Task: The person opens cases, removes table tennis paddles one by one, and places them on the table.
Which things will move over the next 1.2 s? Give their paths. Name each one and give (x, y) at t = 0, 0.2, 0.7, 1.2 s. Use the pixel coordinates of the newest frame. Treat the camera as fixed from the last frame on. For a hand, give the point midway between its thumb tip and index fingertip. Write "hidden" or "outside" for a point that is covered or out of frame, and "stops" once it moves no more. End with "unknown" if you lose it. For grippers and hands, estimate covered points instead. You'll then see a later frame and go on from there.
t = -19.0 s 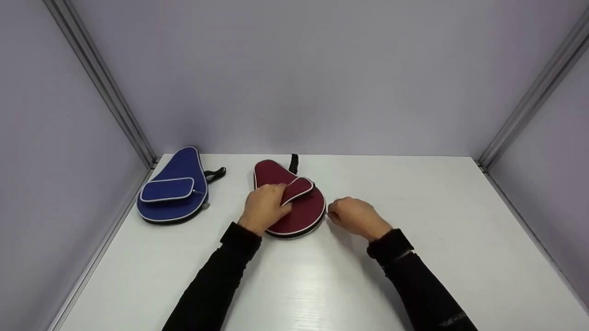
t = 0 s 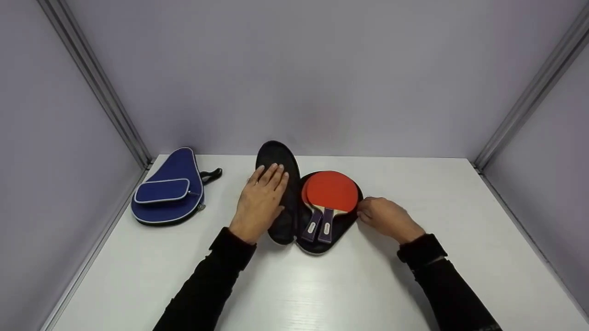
left hand: (286, 189) (285, 200) (288, 212) (287, 211)

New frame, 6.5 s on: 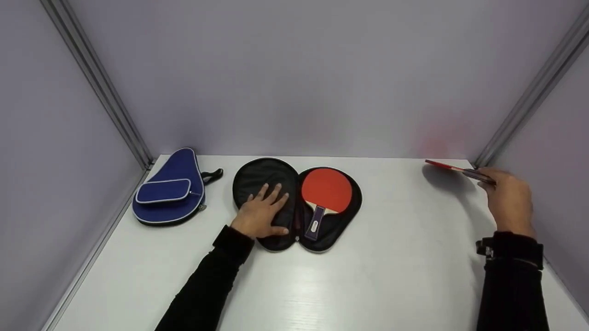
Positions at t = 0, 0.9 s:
right hand: (477, 175) (473, 189)

